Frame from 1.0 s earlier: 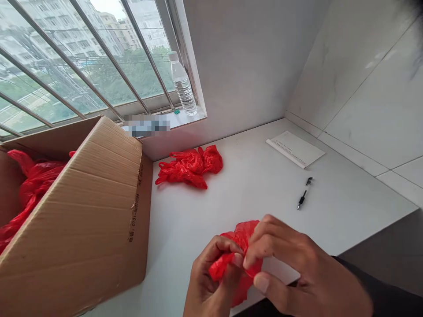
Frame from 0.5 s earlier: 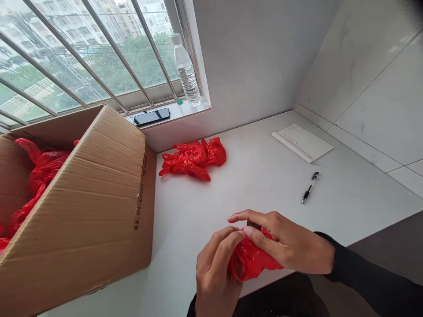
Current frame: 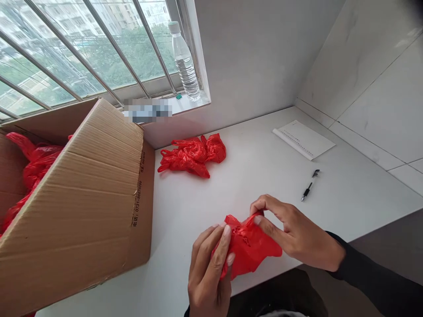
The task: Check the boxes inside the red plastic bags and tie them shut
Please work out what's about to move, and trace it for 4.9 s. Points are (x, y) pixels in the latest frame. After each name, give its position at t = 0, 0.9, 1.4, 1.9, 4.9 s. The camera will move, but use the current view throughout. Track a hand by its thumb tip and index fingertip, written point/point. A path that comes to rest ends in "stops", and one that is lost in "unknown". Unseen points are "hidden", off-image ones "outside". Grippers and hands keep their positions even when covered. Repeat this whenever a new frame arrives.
red plastic bag: (250, 247) (245, 239) (233, 217) (238, 223) (43, 155)
left hand: (222, 255)/(231, 233) (208, 248)/(221, 245) (241, 229)/(239, 220) (237, 238)/(231, 219) (132, 216)/(140, 203)
right hand: (256, 216)/(255, 221) (260, 204)/(265, 224) unknown

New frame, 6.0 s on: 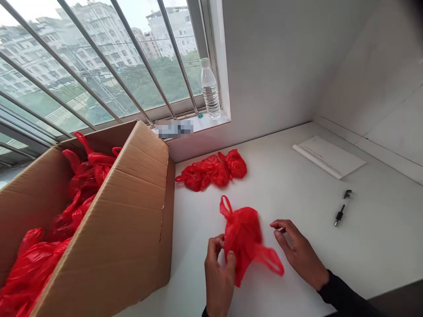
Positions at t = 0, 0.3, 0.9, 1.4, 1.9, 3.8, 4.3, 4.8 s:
red plastic bag: (243, 238) (251, 248) (248, 247) (250, 244) (261, 245) (256, 265) (261, 264) (257, 256)
left hand: (229, 247)/(229, 243) (243, 246)/(238, 235) (226, 241)/(222, 227) (214, 241)/(215, 236) (219, 245)/(218, 245) (225, 264)/(211, 237) (226, 265)/(213, 237) (234, 263)/(223, 236)
right hand: (276, 232)/(271, 227) (261, 234)/(254, 226) (275, 230)/(271, 227) (282, 219)/(280, 222) (302, 226)/(297, 225) (266, 257)/(257, 262) unknown

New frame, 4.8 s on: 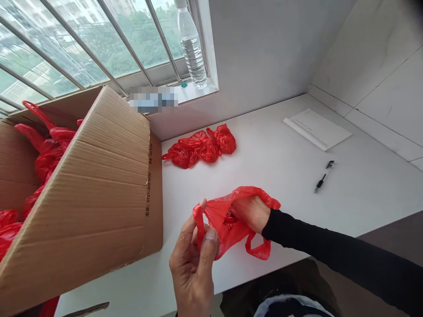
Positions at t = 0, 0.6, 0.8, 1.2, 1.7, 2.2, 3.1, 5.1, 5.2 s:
red plastic bag: (233, 220) (237, 219) (235, 219) (237, 219) (240, 219) (239, 219) (234, 215) (239, 215) (241, 221)

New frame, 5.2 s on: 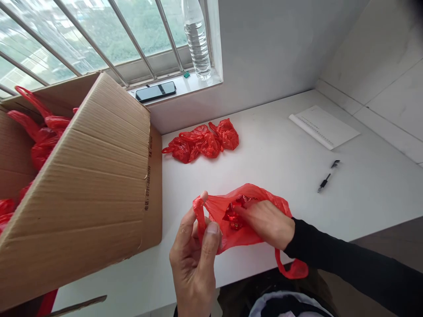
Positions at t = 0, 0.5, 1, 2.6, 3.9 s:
red plastic bag: (243, 218) (245, 220) (246, 222) (271, 285) (269, 256)
left hand: (211, 223)/(202, 197) (213, 224)/(203, 198) (213, 225)/(202, 198) (210, 251)/(193, 220) (259, 217)/(276, 240)
right hand: (248, 219)/(244, 222) (239, 225)/(232, 219) unknown

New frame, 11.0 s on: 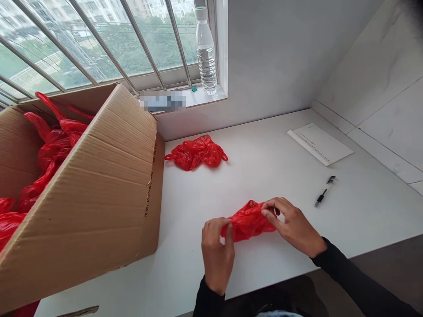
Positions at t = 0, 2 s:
red plastic bag: (250, 221) (251, 234)
left hand: (228, 225)/(232, 224) (224, 242)/(231, 247)
right hand: (264, 211)/(264, 214) (265, 228)/(267, 239)

